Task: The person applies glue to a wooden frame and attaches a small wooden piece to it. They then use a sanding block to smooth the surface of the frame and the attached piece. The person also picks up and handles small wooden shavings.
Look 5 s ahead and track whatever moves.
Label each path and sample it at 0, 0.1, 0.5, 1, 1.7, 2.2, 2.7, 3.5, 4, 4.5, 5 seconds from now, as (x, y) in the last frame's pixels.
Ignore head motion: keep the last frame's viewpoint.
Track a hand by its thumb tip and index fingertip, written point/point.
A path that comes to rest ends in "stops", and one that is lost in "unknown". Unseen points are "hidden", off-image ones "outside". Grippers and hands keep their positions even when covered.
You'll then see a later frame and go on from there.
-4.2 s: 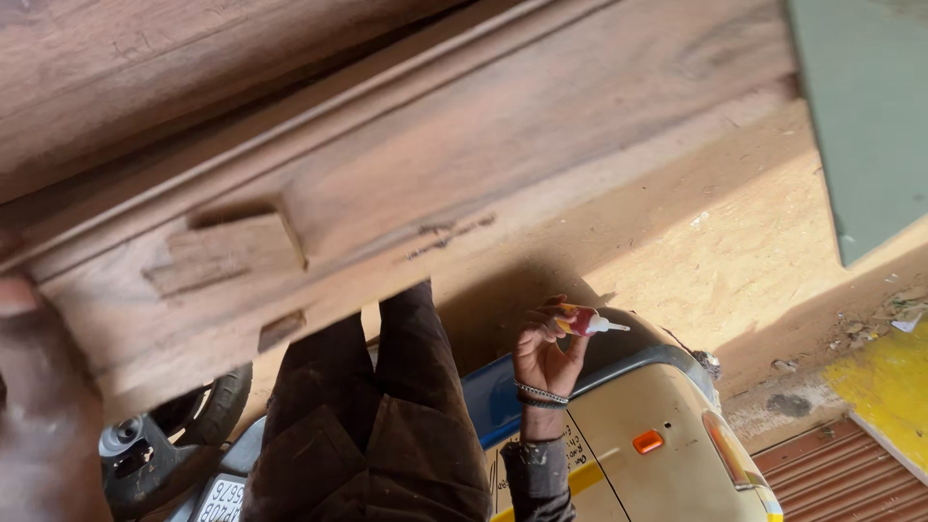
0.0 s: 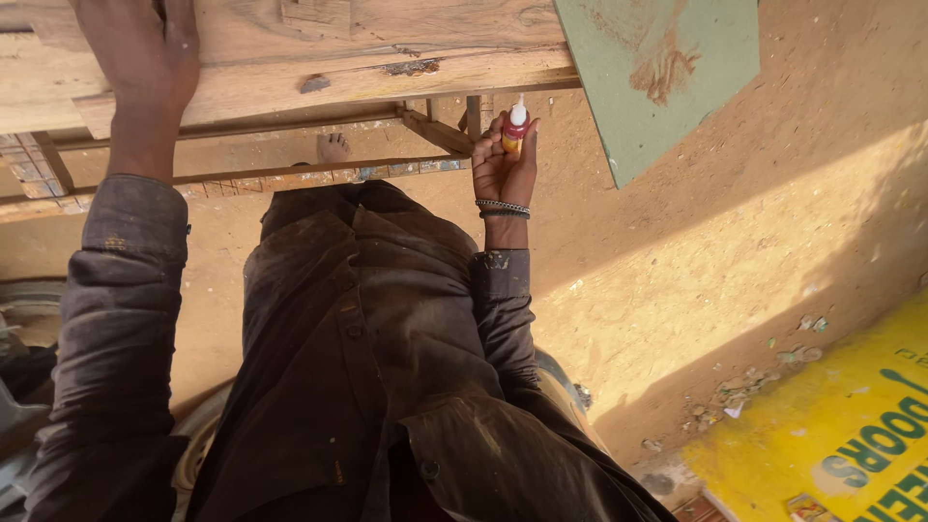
small red and yellow glue bottle with white nozzle: (515, 129) (515, 136) (521, 154) (523, 159) (523, 155) (539, 158) (545, 191) (656, 309) (735, 316) (797, 310) (833, 251)
small flat wooden piece: (318, 15) (318, 15) (318, 15) (318, 15) (268, 57) (316, 151) (370, 207) (522, 312) (619, 300) hidden hidden
right hand: (539, 124)/(509, 114) (538, 132)/(506, 119) (530, 151)/(504, 126) (529, 157)/(509, 131) (537, 154)/(511, 129) (554, 160)/(527, 138) (566, 189)/(535, 171) (661, 304)/(647, 283) (742, 312)/(737, 293) (804, 309)/(801, 286) (837, 246)/(827, 226)

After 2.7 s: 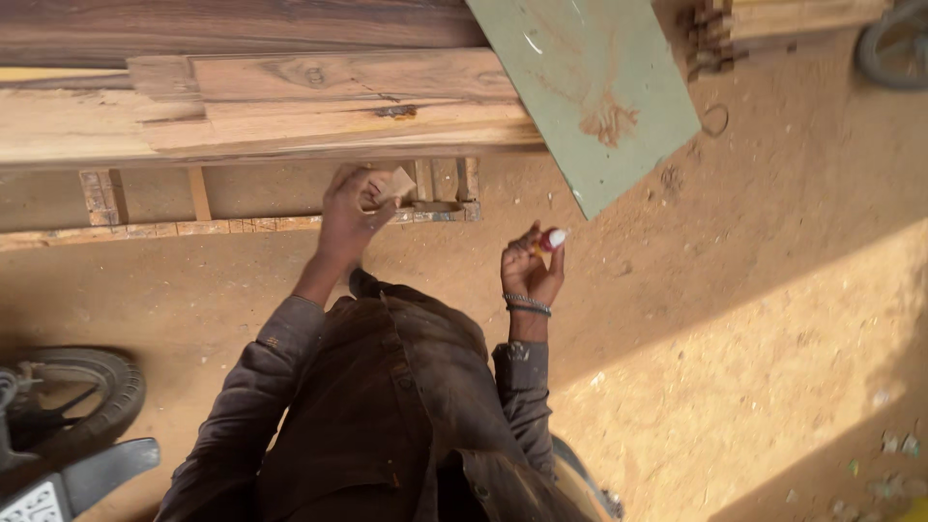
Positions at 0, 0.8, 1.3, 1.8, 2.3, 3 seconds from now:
small red and yellow glue bottle with white nozzle: (548, 242) (663, 363) (757, 387) (836, 400) (862, 341) (786, 217)
small flat wooden piece: (390, 186) (518, 323) (621, 343) hidden hidden hidden
left hand: (398, 203)/(389, 176) (511, 301)/(504, 276) (567, 324)/(564, 301) (689, 275)/(674, 270) (764, 272)/(750, 271) (810, 238)/(808, 195)
right hand: (566, 241)/(539, 225) (669, 358)/(650, 334) (764, 383)/(752, 359) (843, 399)/(833, 372) (864, 336)/(847, 315) (780, 200)/(768, 211)

